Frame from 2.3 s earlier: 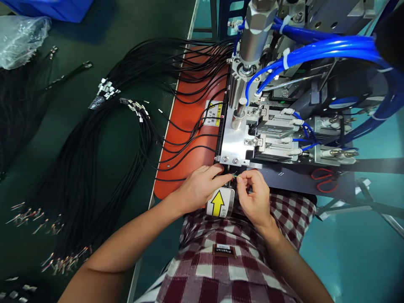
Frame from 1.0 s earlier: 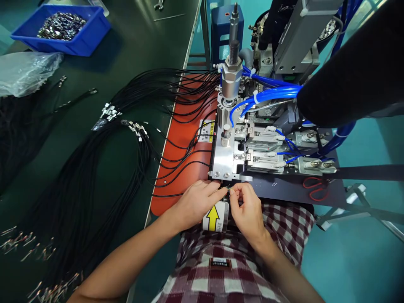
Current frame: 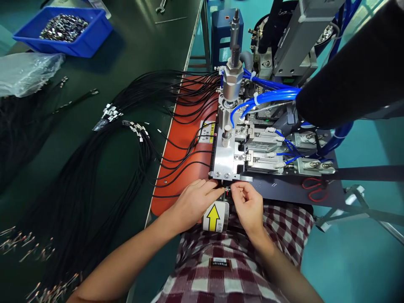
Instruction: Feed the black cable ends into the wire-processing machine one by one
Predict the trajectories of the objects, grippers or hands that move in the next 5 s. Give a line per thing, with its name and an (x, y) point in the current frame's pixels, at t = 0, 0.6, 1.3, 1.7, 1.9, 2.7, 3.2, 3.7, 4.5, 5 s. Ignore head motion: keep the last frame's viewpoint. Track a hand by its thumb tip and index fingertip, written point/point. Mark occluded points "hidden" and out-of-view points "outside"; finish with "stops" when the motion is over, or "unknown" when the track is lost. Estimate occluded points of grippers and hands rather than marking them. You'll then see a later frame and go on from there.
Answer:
black cable: (165, 197) (159, 198) (163, 199) (163, 201) (164, 200) (165, 200) (166, 197) (167, 201) (173, 198) (153, 201)
left hand: (215, 196)/(224, 189) (216, 197)/(224, 189) (217, 196)/(222, 191) (218, 196)/(223, 190) (218, 196)/(221, 190) (216, 194)/(220, 189) (215, 196)/(222, 190) (213, 195)/(224, 190) (217, 197)/(226, 189) (202, 207)/(206, 188)
right hand: (232, 187)/(231, 189) (231, 189)/(229, 190) (231, 187)/(230, 191) (231, 190)/(228, 195) (226, 195)/(225, 199) (232, 187)/(231, 191) stops

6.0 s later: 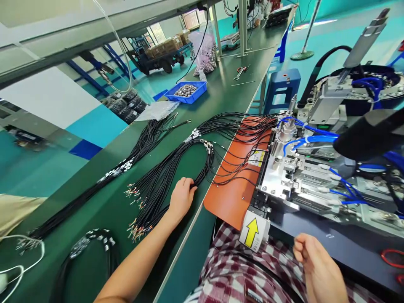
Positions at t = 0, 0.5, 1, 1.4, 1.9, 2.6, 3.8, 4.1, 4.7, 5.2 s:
small bunch of black cables: hidden hidden (200, 173) (202, 177) (211, 195) (228, 197) stops
left hand: (195, 186)/(196, 185) (191, 182)/(192, 182) (194, 181)/(197, 184) (202, 183)/(199, 185) (214, 174)/(210, 175) (275, 242)/(272, 240) (263, 220)/(265, 232) (271, 223)/(271, 229) (270, 222)/(271, 224) (270, 222)/(270, 225)
right hand: (304, 237)/(296, 238) (286, 232)/(280, 240) (259, 237)/(258, 249) (216, 234)/(218, 244) (205, 217)/(200, 215) (278, 237)/(278, 234) (274, 226)/(272, 228) (278, 226)/(277, 232) (268, 229)/(265, 235) (271, 224)/(273, 229)

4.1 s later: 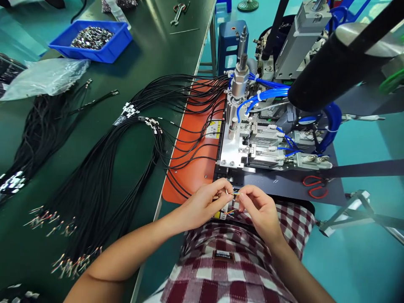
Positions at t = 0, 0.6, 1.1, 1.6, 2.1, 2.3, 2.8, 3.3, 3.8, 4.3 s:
left hand: (233, 196)/(234, 200) (232, 195)/(234, 195) (233, 195)/(233, 196) (233, 195)/(232, 195) (235, 201)/(233, 198) (238, 205)/(234, 203) (236, 197)/(232, 200) stops
right hand: (240, 194)/(240, 200) (232, 200)/(230, 206) (234, 195)/(236, 199) (238, 195)/(238, 198) (235, 196)/(237, 200) (238, 194)/(241, 199) (234, 202)/(236, 206) (239, 196)/(237, 198) (233, 200)/(233, 204) (233, 196)/(235, 199)

